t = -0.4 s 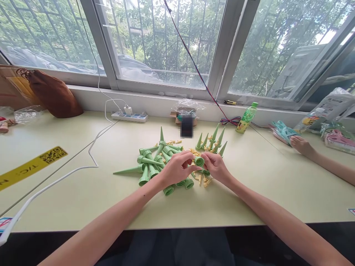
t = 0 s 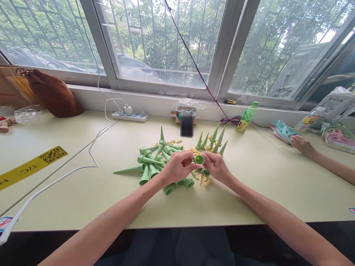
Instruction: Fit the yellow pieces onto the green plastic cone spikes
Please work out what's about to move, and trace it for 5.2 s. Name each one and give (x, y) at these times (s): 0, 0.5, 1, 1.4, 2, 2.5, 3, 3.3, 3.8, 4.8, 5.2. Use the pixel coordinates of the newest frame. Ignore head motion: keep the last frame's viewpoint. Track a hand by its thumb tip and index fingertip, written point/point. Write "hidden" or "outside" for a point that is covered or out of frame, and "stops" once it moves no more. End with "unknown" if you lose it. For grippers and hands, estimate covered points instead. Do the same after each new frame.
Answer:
left hand: (202, 166)/(189, 167) (201, 165)/(189, 166) (201, 163)/(190, 166) (200, 158)/(190, 166) (196, 153)/(191, 166) (195, 151)/(192, 166) (196, 159)/(200, 146) (199, 161)/(200, 151) (198, 159)/(197, 158) (196, 152)/(190, 165) (192, 151)/(192, 156)
right hand: (203, 155)/(206, 167) (203, 156)/(206, 167) (203, 155)/(206, 167) (203, 156)/(207, 167) (201, 157)/(205, 168) (203, 153)/(205, 163) (208, 147)/(210, 159) (206, 148)/(209, 162) (203, 153)/(207, 167) (201, 155)/(205, 166) (206, 150)/(211, 163)

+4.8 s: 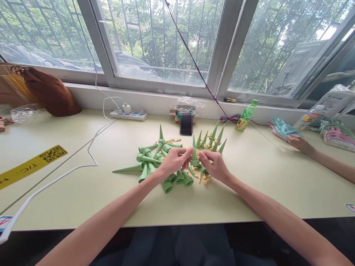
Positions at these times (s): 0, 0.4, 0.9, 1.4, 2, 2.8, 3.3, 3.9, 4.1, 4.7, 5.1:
green plastic cone spike: (194, 154) (198, 152) (199, 154) (198, 156) (197, 155) (195, 163) (194, 165) (196, 155) (198, 151) (196, 153) (195, 153)
left hand: (194, 150)/(189, 163) (191, 149)/(191, 155) (198, 164)/(198, 151) (198, 161)/(200, 153) (199, 162)/(197, 154) (198, 153)/(190, 160) (197, 154)/(191, 164) (194, 149)/(192, 159) (197, 156)/(196, 149) (195, 157)/(199, 155) (196, 157)/(194, 159)
right hand: (200, 153)/(204, 164) (205, 148)/(210, 162) (205, 148)/(209, 163) (203, 150)/(207, 165) (202, 153)/(204, 165) (201, 155)/(202, 166) (199, 159)/(201, 166) (202, 152)/(204, 162) (205, 147)/(207, 160) (202, 150)/(204, 163) (201, 153)/(203, 164)

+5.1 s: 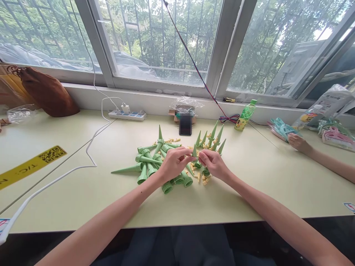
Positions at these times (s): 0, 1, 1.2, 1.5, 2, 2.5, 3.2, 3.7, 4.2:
green plastic cone spike: (195, 154) (199, 150) (199, 149) (197, 152) (195, 152) (194, 157) (192, 162) (194, 159) (193, 156)
small yellow plastic valve piece: hidden (203, 149) (204, 149) hidden hidden hidden (196, 155) (195, 154) hidden
left hand: (196, 157)/(193, 159) (195, 154)/(194, 149) (198, 160)/(197, 149) (197, 158)/(196, 153) (197, 157)/(197, 149) (196, 154)/(195, 150) (195, 151)/(188, 157) (193, 149)/(187, 163) (192, 151)/(188, 167)
right hand: (200, 153)/(202, 164) (206, 147)/(207, 160) (206, 146)/(208, 160) (202, 149)/(206, 163) (201, 151)/(204, 164) (200, 153)/(202, 164) (197, 157)/(197, 166) stops

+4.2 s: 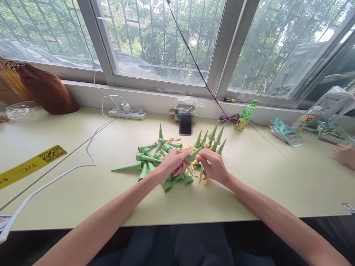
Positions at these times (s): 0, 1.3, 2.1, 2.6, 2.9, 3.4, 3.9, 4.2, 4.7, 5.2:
green plastic cone spike: (193, 155) (197, 149) (195, 151) (194, 152) (196, 149) (195, 154) (196, 152) (194, 151) (187, 148) (185, 149)
left hand: (193, 151)/(189, 167) (195, 153)/(196, 151) (197, 155)/(194, 158) (197, 156)/(193, 160) (196, 156)/(196, 161) (197, 159)/(196, 167) (197, 159)/(195, 167) (197, 158)/(196, 164) (191, 151)/(186, 152) (189, 149)/(187, 151)
right hand: (199, 157)/(199, 164) (199, 152)/(199, 162) (198, 158)/(202, 166) (197, 159)/(206, 167) (196, 161)/(206, 167) (195, 164)/(205, 169) (193, 163)/(204, 169) (193, 164)/(203, 168) (197, 155)/(199, 159) (190, 168)/(190, 167)

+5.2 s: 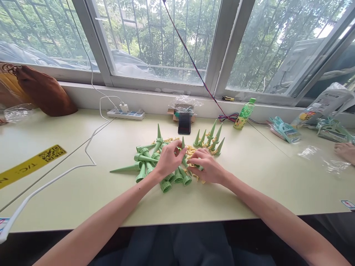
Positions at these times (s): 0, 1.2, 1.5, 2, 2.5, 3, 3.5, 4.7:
green plastic cone spike: (183, 149) (183, 148) (182, 146) (178, 142) (181, 144) (182, 144) (183, 144) (186, 150)
left hand: (187, 148)/(185, 151) (186, 146)/(184, 152) (185, 145)/(183, 151) (184, 141)/(180, 149) (187, 144)/(184, 151) (187, 145)/(185, 152) (188, 146)/(185, 152) (193, 155)/(194, 150)
right hand: (189, 168)/(188, 167) (187, 170)/(186, 173) (189, 167)/(187, 170) (198, 154)/(194, 153) (201, 151)/(197, 150) (199, 153)/(196, 150) (197, 155)/(192, 153) (199, 152)/(196, 153)

